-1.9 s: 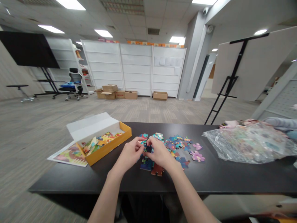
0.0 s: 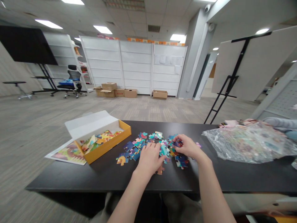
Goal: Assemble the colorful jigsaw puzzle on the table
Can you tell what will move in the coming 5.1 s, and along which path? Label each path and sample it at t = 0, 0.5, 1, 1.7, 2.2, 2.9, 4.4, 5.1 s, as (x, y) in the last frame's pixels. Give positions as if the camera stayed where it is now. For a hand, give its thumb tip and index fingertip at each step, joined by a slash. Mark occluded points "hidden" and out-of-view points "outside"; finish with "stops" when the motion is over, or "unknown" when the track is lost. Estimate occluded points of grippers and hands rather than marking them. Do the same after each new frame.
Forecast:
left hand: (164, 156)/(161, 149) (145, 143)/(143, 139) (143, 141)/(143, 137) (182, 169)/(184, 163) (187, 170)/(184, 164) (190, 168)/(185, 162) (202, 185)/(204, 174) (203, 179)/(204, 171)
right hand: (176, 148)/(174, 143) (187, 146)/(185, 141) (198, 151)/(195, 145) (198, 163)/(192, 156) (196, 163)/(192, 157) (197, 159)/(196, 155) (194, 160)/(193, 154) (199, 151)/(196, 148)

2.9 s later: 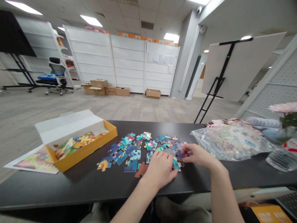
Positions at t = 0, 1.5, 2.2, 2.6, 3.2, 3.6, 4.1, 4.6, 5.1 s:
pink and purple puzzle piece: (182, 156) hidden (190, 156) (190, 156) (192, 153) (192, 153) (192, 155) (195, 156) (198, 156)
left hand: (176, 169)/(172, 163) (186, 187)/(189, 176) (188, 181)/(189, 172) (189, 182)/(190, 173) (187, 180)/(184, 173) (186, 180)/(184, 172) (186, 179)/(184, 172) (184, 178)/(181, 170) (174, 174)/(173, 166)
right hand: (184, 160)/(183, 155) (181, 161)/(180, 155) (186, 151)/(184, 148) (187, 149)/(183, 146) (189, 154)/(186, 147) (190, 158)/(186, 149) (198, 161)/(187, 152) (189, 154)/(186, 149) (164, 145)/(162, 139)

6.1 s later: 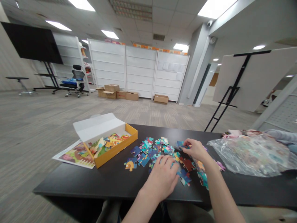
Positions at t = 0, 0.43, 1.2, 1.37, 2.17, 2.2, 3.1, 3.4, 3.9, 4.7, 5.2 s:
blue and teal puzzle piece: (180, 144) (169, 135) (158, 133) stops
white and green puzzle piece: (164, 140) (164, 140) (164, 140) (164, 139) (187, 136) (187, 135) hidden hidden hidden hidden (192, 137)
left hand: (179, 176)/(179, 170) (176, 171)/(174, 165) (182, 172)/(178, 168) stops
right hand: (183, 148)/(184, 146) (173, 139)/(172, 136) (162, 138)/(163, 137) (164, 144)/(163, 139) (186, 137)/(186, 136) (185, 137)/(185, 136) (179, 140)/(178, 138) (176, 137)/(176, 137) (178, 134)/(178, 132) (188, 134)/(187, 133) (189, 136)/(189, 136)

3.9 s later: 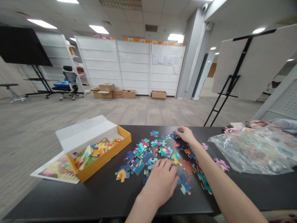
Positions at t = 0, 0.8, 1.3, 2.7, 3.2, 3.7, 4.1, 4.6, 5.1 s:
left hand: (178, 177)/(177, 173) (178, 178)/(178, 174) (178, 178)/(177, 172) (144, 158)/(144, 152) (130, 148)/(131, 143) (136, 154)/(137, 150) (142, 149)/(140, 148) (137, 148)/(133, 148) (136, 169)/(135, 164)
right hand: (177, 132)/(177, 130) (187, 131)/(186, 130) (189, 134)/(189, 133) (166, 156)/(165, 153) (166, 155)/(166, 152) (163, 153)/(165, 151) (164, 153)/(167, 151) (176, 152)/(178, 151) (184, 152)/(186, 151)

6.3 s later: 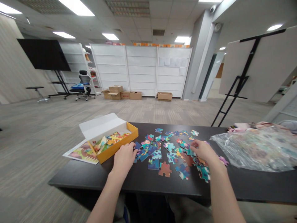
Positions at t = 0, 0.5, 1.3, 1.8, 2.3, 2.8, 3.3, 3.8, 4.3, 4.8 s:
light blue patterned puzzle piece: (157, 155) (157, 155) (157, 155) (157, 155) (157, 155) (156, 154) (160, 152) (161, 152) (168, 146) (178, 135)
navy puzzle piece: (151, 149) (151, 149) (193, 137) (209, 140) (210, 150) stops
left hand: (136, 149)/(135, 147) (137, 148)/(135, 148) (135, 148)/(134, 149) (134, 149)/(135, 145) (133, 156)/(132, 156) (137, 159)/(136, 154) (140, 158)/(138, 153) (136, 155)/(134, 152) (145, 158)/(144, 153) (143, 157)/(141, 151)
right hand: (191, 147)/(191, 146) (150, 151)/(153, 148) (197, 135)/(192, 134) (212, 141)/(210, 139) (204, 143)/(206, 142) (158, 156)/(156, 155) (161, 154)/(161, 151) (161, 156)/(164, 150) (167, 147)/(166, 145) (180, 135)/(181, 134)

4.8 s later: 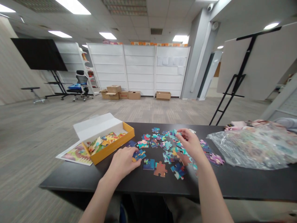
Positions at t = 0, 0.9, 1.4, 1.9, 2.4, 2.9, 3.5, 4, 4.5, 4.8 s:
light blue patterned puzzle piece: (174, 134) (231, 134) (234, 136) (196, 132) (156, 146) (140, 154) (138, 163) (138, 162) (138, 164) (138, 166)
dark blue and green puzzle piece: (149, 164) (149, 164) (149, 164) (149, 164) (149, 164) (149, 164) (154, 154) stops
left hand: (139, 158)/(137, 152) (205, 149)/(201, 142) (202, 146)/(199, 140) (189, 138)/(189, 136) (155, 145)/(152, 140) (137, 157)/(138, 149) (134, 158)/(137, 157) (141, 169)/(140, 158) (140, 172)/(141, 161) (139, 173)/(141, 162)
right hand: (176, 134)/(177, 133) (238, 134)/(235, 132) (240, 135)/(236, 135) (203, 130)/(199, 131) (160, 143)/(161, 147) (151, 168)/(149, 159) (163, 151)/(161, 148) (177, 156)/(177, 156) (169, 163)/(170, 155) (170, 162)/(171, 154)

